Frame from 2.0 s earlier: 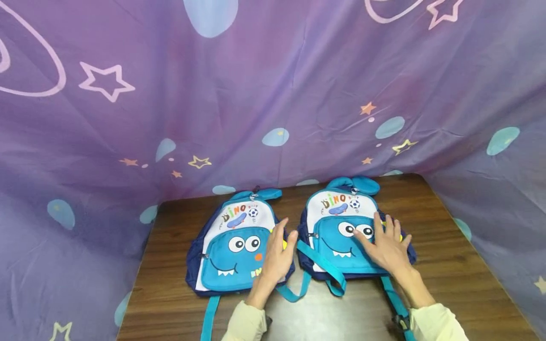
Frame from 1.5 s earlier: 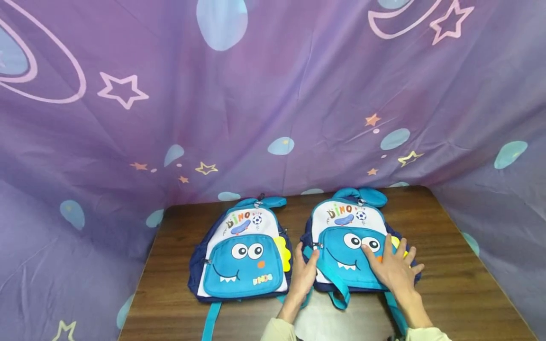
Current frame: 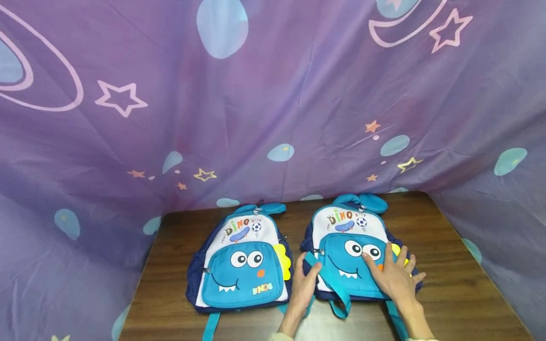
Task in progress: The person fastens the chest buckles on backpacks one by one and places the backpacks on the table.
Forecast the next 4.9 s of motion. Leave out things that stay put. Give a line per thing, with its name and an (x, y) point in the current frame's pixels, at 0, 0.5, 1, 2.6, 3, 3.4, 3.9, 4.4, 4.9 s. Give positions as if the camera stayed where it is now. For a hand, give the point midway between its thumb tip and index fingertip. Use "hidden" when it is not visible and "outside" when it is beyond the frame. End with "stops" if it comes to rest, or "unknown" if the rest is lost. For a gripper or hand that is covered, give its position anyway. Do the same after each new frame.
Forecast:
blue dinosaur backpack: (356, 251) (354, 249) (349, 249) (352, 245) (349, 247) (349, 248) (353, 248) (375, 247) (378, 254)
left hand: (319, 253) (313, 245) (316, 242) (358, 243) (357, 238) (334, 237) (331, 259) (339, 259) (337, 261)

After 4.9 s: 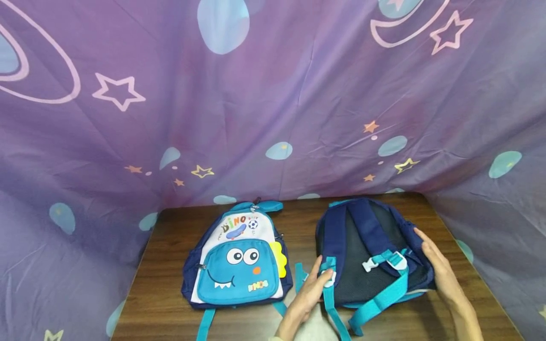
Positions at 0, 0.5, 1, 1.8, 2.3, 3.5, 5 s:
blue dinosaur backpack: (373, 253) (358, 252) stops
left hand: (333, 259) (330, 259) (323, 262) (316, 267) (309, 269) (312, 239) (356, 255)
right hand: (421, 235) (410, 247) (412, 254) (368, 265) (365, 264) (371, 256) (371, 256)

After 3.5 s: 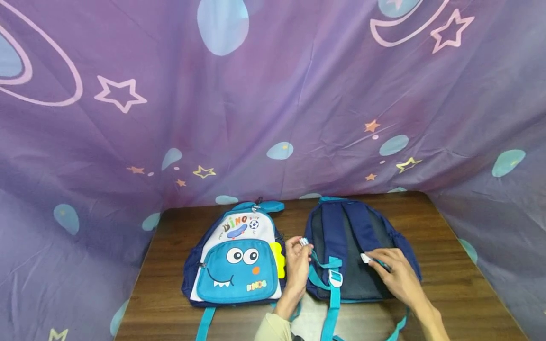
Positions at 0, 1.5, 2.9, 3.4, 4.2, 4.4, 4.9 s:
left hand: (313, 239) (358, 255) (366, 255) (367, 256) (331, 254) (319, 250) (285, 250)
right hand: (373, 256) (373, 256) (373, 257) (370, 258) (357, 249) (352, 248) (336, 248)

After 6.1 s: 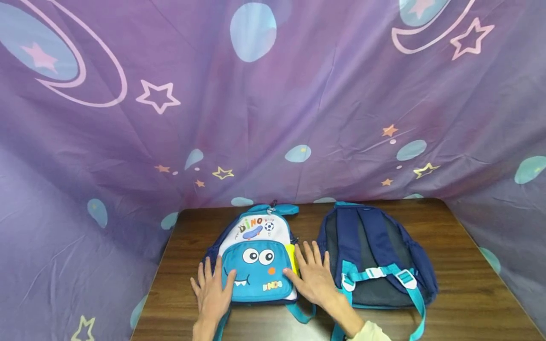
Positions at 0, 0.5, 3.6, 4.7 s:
blue dinosaur backpack: (253, 257) (254, 256) (274, 256) (263, 262)
left hand: (236, 260) (216, 264) (247, 270) (243, 268)
right hand: (297, 254) (268, 266) (283, 225) (302, 263)

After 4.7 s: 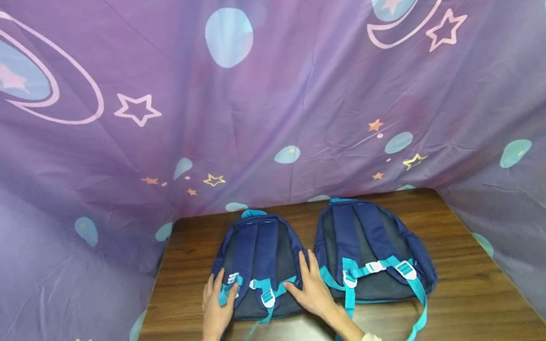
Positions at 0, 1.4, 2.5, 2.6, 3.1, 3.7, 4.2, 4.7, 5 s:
left hand: (241, 274) (248, 271) (244, 270) (248, 269) (257, 269) (258, 272) stops
right hand: (300, 263) (266, 286) (272, 264) (271, 263) (268, 267) stops

